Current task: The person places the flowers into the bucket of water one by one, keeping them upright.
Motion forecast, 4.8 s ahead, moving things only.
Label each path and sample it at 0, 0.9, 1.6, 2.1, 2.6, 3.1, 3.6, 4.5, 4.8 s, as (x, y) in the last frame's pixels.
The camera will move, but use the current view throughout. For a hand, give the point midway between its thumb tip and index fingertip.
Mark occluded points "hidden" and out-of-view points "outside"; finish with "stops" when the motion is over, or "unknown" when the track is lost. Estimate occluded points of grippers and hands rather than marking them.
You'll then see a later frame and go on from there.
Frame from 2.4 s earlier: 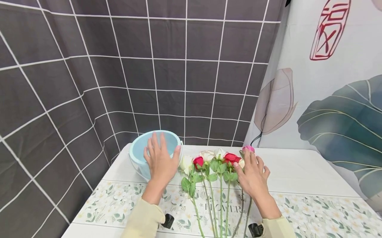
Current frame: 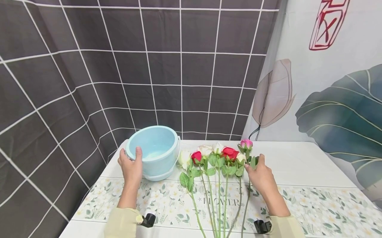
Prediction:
pink rose: (249, 173) (249, 173) (249, 173) (249, 173) (248, 172) (249, 170) (251, 158) (243, 137) (238, 126)
right hand: (259, 159) (253, 176) (255, 181) (257, 182) (257, 183) (258, 183) (254, 171) (245, 150) (237, 141)

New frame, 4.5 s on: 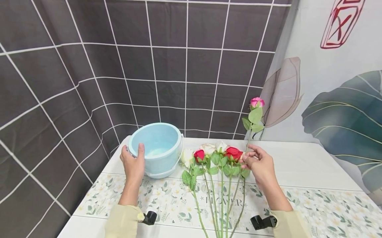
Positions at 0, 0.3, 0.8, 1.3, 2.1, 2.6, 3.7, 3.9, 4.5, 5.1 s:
pink rose: (249, 138) (243, 127) (230, 111) (222, 98) (206, 83) (185, 92) (165, 107) (165, 109) (157, 109) (157, 109)
right hand: (249, 151) (242, 141) (227, 122) (216, 111) (200, 94) (182, 104) (167, 123) (166, 125) (167, 129) (192, 132)

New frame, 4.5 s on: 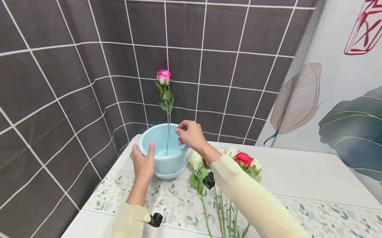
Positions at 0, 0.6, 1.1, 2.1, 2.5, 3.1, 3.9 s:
right hand: (178, 130) (204, 135) (221, 147) (243, 169) (250, 180) (256, 197) (256, 209)

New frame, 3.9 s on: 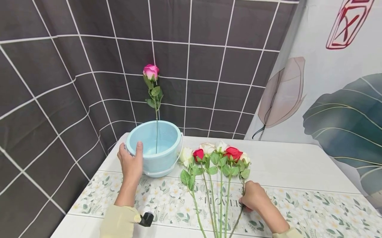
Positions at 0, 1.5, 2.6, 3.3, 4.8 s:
small cream rose with dark stem: (244, 186) (246, 182) (243, 164) (235, 149) (210, 121)
right hand: (245, 202) (251, 183) (247, 162) (237, 151) (211, 123)

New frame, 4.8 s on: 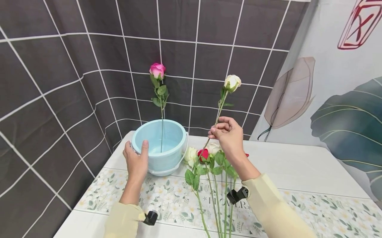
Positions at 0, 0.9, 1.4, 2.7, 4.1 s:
small cream rose with dark stem: (216, 121) (205, 106) (201, 104) (187, 112) (179, 127)
right hand: (217, 123) (203, 112) (199, 110) (186, 121) (175, 137)

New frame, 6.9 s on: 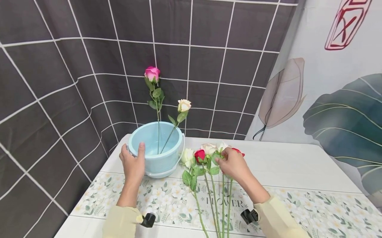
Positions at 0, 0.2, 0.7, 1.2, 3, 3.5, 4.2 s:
right hand: (221, 159) (223, 160) (227, 167) (227, 178) (233, 195) (235, 192) (236, 189)

